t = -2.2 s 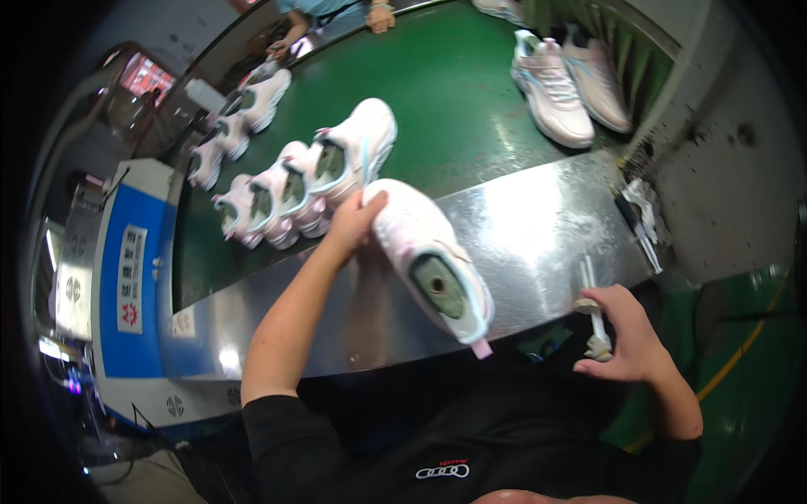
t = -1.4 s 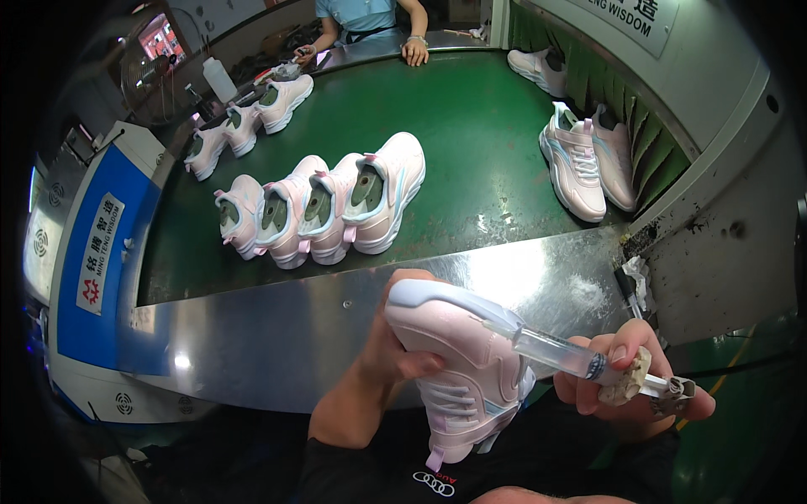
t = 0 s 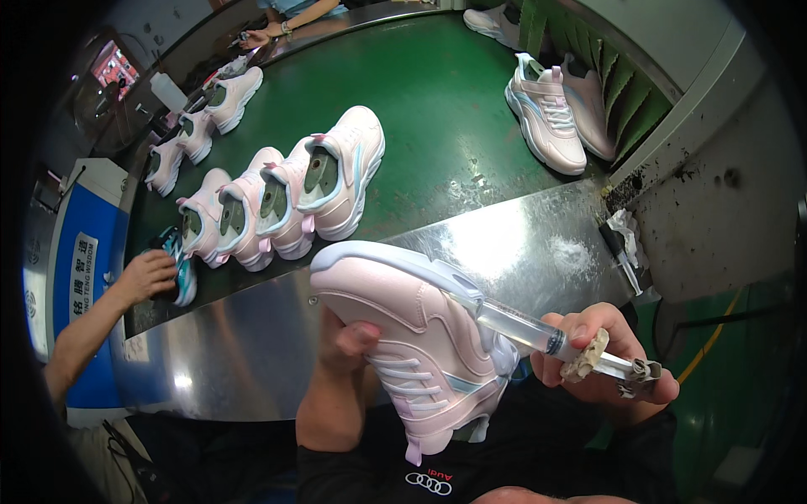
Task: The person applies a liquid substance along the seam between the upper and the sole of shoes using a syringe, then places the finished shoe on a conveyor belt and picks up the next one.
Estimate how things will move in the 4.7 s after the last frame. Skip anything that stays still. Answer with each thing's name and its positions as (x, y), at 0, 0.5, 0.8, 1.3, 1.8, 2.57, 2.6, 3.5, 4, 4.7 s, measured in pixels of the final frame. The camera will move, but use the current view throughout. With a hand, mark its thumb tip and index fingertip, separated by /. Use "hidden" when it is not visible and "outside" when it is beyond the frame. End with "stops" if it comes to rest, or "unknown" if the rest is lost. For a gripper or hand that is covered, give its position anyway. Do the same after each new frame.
clear syringe with padded plunger: (562, 345) (557, 349) (553, 357) (547, 366) (548, 381) (555, 393) (555, 393) (522, 391) (509, 390) (503, 401)
pink sneaker with blue stripe: (422, 340) (415, 329) (409, 324) (403, 323) (398, 325) (392, 327) (395, 325) (345, 359) (366, 376) (370, 375)
left hand: (364, 325)/(371, 250) (344, 300)/(369, 239) (329, 287)/(368, 236) (315, 272)/(352, 233) unknown
right hand: (689, 391)/(571, 332) (665, 396)/(562, 336) (654, 402)/(555, 349) (639, 417)/(548, 361) (637, 433)/(551, 378) (631, 443)/(556, 392) (630, 444)/(557, 392) (557, 460)/(521, 389) (542, 460)/(506, 391) (540, 474)/(499, 396)

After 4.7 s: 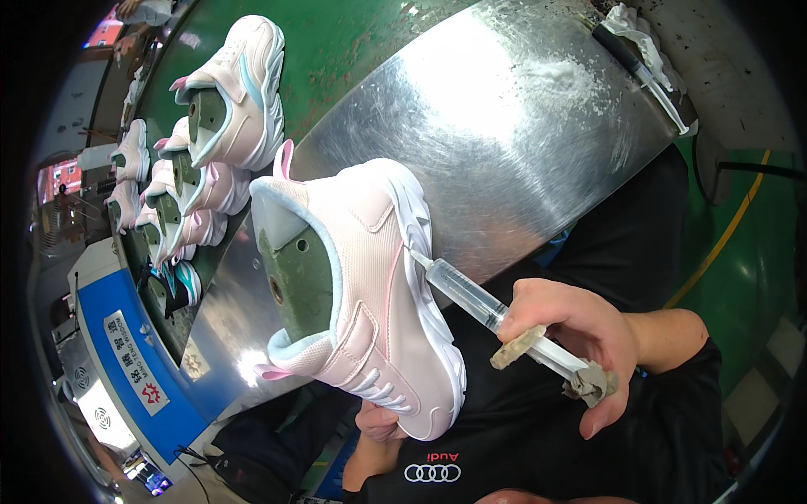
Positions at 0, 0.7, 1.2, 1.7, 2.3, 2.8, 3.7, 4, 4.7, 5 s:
clear syringe with padded plunger: (512, 330) (505, 368) (556, 411) (635, 445) (650, 444) (607, 422) (677, 265) (603, 116) (592, 109) (584, 110)
pink sneaker with blue stripe: (368, 296) (364, 300) (368, 298) (407, 294) (417, 284) (412, 244) (391, 269) (387, 233) outside outside
pink sneaker with blue stripe: (235, 96) (235, 96) (235, 96) (235, 96) (235, 96) (235, 96) (235, 96) (235, 96) (258, 53) (252, 64)
left hand: (390, 416)/(398, 347) (401, 413)/(419, 344) (415, 405)/(440, 346) (485, 374)/(501, 309) (504, 339)/(520, 283) (494, 315)/(521, 263) (451, 380)/(485, 303) (417, 368)/(407, 271) (279, 133)/(232, 117) (251, 99)/(222, 86)
right hand: (577, 440)/(501, 326) (573, 476)/(495, 372) outside/(546, 422) outside/(628, 472) outside/(637, 480) (573, 490)/(582, 453) (620, 356)/(674, 284) (580, 197)/(600, 109) (566, 201)/(591, 103) (557, 198)/(582, 100)

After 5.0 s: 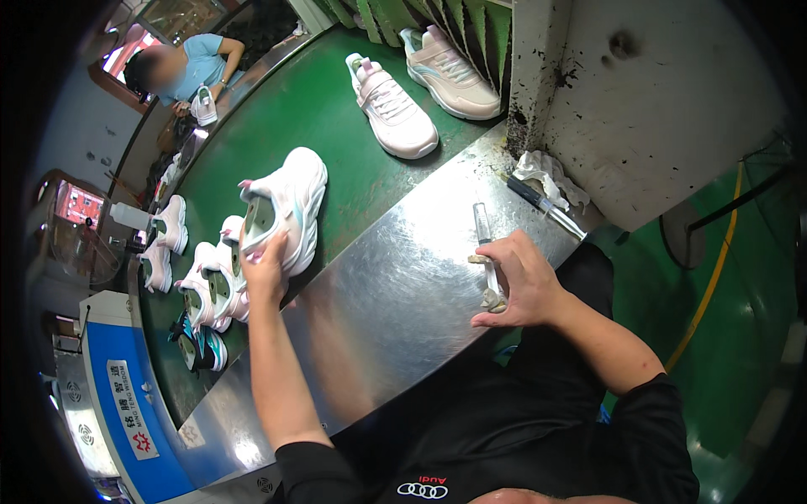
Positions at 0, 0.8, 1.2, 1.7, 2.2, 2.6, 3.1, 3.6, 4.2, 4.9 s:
clear syringe with padded plunger: (487, 256) (508, 282) (518, 291) (420, 348) (366, 385) (363, 381) (398, 361) (429, 349) (444, 356) (464, 372)
pink sneaker with blue stripe: (285, 212) (348, 325) (333, 322) (266, 385) (265, 405) (261, 404) (257, 389) (274, 360) (297, 346) (330, 345)
left hand: (284, 239)/(262, 221) (278, 277)/(286, 270) (299, 258)/(305, 229) (309, 372)/(306, 294) (350, 390)/(298, 324) (346, 391)/(297, 324) (298, 376)/(281, 305) (276, 357)/(283, 298) (268, 340)/(295, 291) (251, 332)/(273, 296)
right hand: (475, 316)/(482, 251) (500, 349)/(496, 263) (527, 365)/(514, 275) (632, 400)/(401, 341) (549, 467)/(333, 388) (531, 453)/(337, 379) (575, 415)/(382, 351) (575, 402)/(422, 344) (555, 403)/(437, 353) (570, 427)/(456, 376)

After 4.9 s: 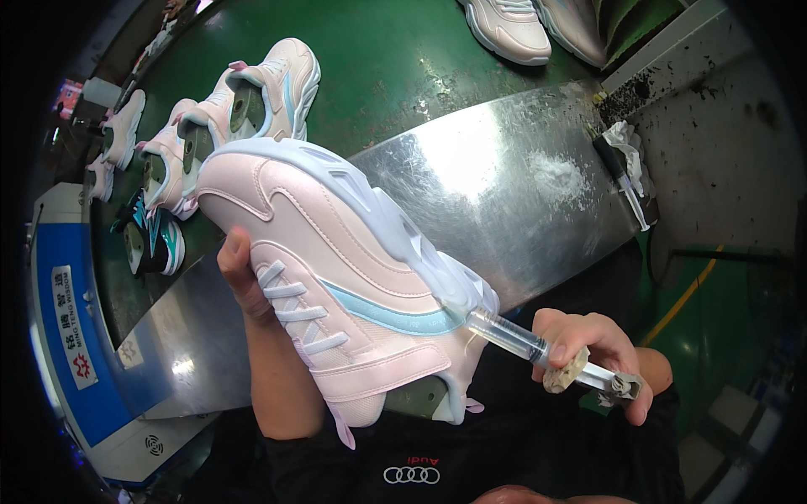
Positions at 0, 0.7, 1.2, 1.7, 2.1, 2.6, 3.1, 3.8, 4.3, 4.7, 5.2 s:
clear syringe with padded plunger: (547, 354) (554, 364) (547, 360) (517, 358) (500, 363) (499, 369) (490, 390) (523, 436) (592, 466) (612, 465) (571, 454)
pink sneaker with blue stripe: (349, 283) (357, 283) (343, 305) (318, 317) (334, 333) (357, 339) (362, 341) (377, 339) (439, 374) (497, 421) (517, 423)
left hand: (215, 243)/(255, 189) (212, 229)/(254, 185) (212, 250)/(252, 223) (224, 346)/(226, 312) (271, 414)/(269, 373) (334, 449)/(335, 397) (360, 453)/(365, 386) (379, 442)/(411, 391) (458, 417)/(477, 365) (486, 397)/(509, 337) (500, 371)/(517, 327)
right hand: (649, 430)/(547, 360) (639, 429)/(556, 365) (619, 429)/(549, 362) (562, 439)/(513, 358) (534, 445)/(499, 366) (535, 457)/(492, 369) (532, 478)/(486, 394) outside/(515, 447) outside/(593, 481) outside/(612, 480) outside/(555, 475)

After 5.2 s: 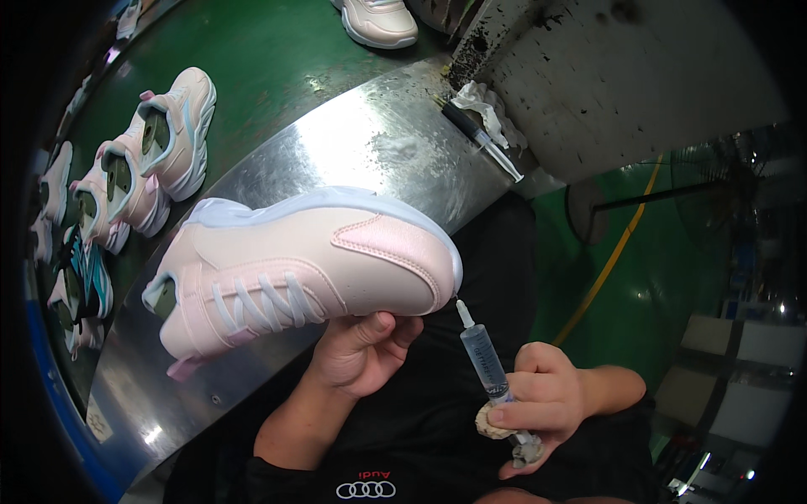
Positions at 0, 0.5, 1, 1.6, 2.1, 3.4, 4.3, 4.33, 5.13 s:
clear syringe with padded plunger: (497, 391) (475, 385) (476, 370) (468, 226) (468, 220) (443, 211) (404, 202) (402, 203) (398, 210)
pink sneaker with blue stripe: (306, 271) (290, 260) (294, 242) (282, 252) (339, 18) stops
pink sneaker with blue stripe: (177, 135) (177, 135) (177, 135) (177, 135) (177, 135) (254, 249) (257, 261) (257, 263) (243, 266)
left hand: (383, 317)/(387, 271) (368, 305)/(401, 266) (374, 280)/(404, 250) (313, 365)/(292, 295) (234, 167)/(213, 158) (201, 186)/(208, 201) (274, 275)/(238, 192) (277, 277)/(239, 193) (261, 279)/(229, 192)
right hand: (505, 468)/(485, 416) (468, 443)/(463, 408) (472, 431)/(465, 390) (472, 311)/(465, 218) (466, 302)/(465, 215) (445, 276)/(434, 189) (631, 190)/(424, 179) (631, 192)/(423, 180) (621, 219)/(392, 185)

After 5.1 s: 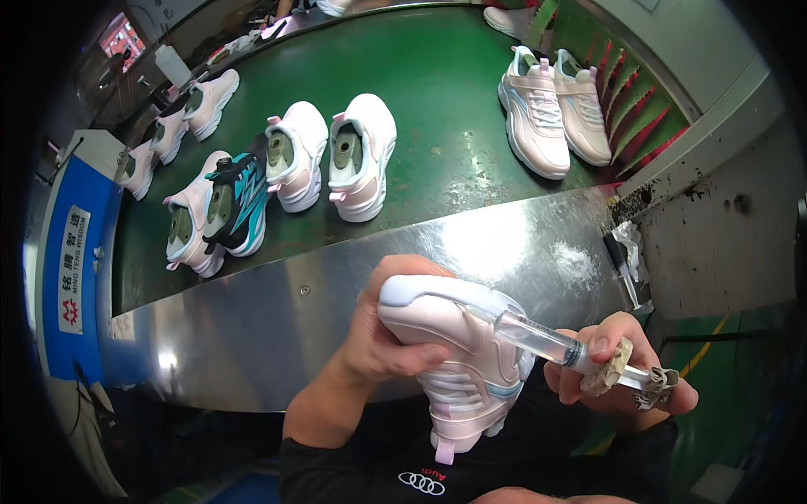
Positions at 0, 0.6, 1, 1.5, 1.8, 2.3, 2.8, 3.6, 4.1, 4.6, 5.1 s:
clear syringe with padded plunger: (581, 357) (574, 354) (569, 363) (558, 381) (557, 389) (560, 404) (555, 405) (518, 402) (510, 402) (509, 407) (511, 423)
pink sneaker with blue stripe: (459, 360) (451, 343) (443, 333) (436, 329) (427, 328) (416, 331) (409, 332) (355, 354) (373, 369) (383, 370) (380, 371)
left hand: (442, 359)/(431, 270) (417, 330)/(402, 250) (398, 305)/(390, 234) (367, 281)/(390, 239) (350, 270)/(384, 238) (333, 254)/(368, 234) (337, 246)/(378, 245) (290, 371)/(292, 341) (347, 443)/(345, 403) (382, 460)/(394, 419) (382, 465)/(399, 420)
right hand: (700, 398)/(592, 345) (679, 406)/(580, 346) (658, 420)/(570, 359) (637, 443)/(561, 381) (632, 451)/(556, 390) (629, 460)/(560, 405) (618, 462)/(557, 407) (544, 475)/(521, 403) (529, 476)/(509, 401) (537, 485)/(508, 404) outside/(510, 422)

